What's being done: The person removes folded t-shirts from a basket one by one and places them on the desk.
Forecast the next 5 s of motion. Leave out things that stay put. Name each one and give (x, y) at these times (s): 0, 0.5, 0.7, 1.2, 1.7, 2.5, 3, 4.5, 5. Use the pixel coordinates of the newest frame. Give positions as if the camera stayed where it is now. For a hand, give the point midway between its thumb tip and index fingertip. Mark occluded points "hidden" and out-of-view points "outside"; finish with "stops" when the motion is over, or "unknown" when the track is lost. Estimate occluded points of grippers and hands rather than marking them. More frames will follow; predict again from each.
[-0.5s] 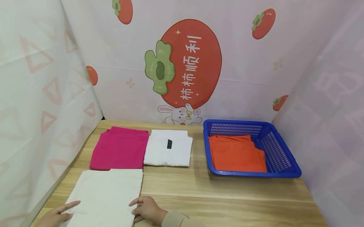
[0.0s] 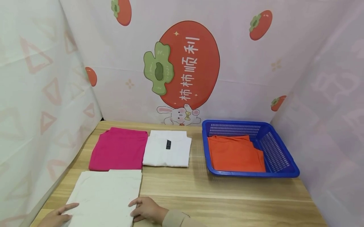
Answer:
right hand: (128, 214) (148, 198) (153, 193) (173, 180) (195, 170) (230, 161) (244, 155) (253, 159) unknown

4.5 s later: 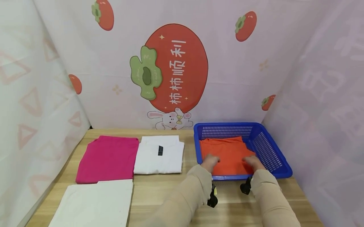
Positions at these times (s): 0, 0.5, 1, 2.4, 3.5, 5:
folded orange t-shirt: (227, 156) (228, 157) (228, 157) (220, 150) (177, 177) (164, 202)

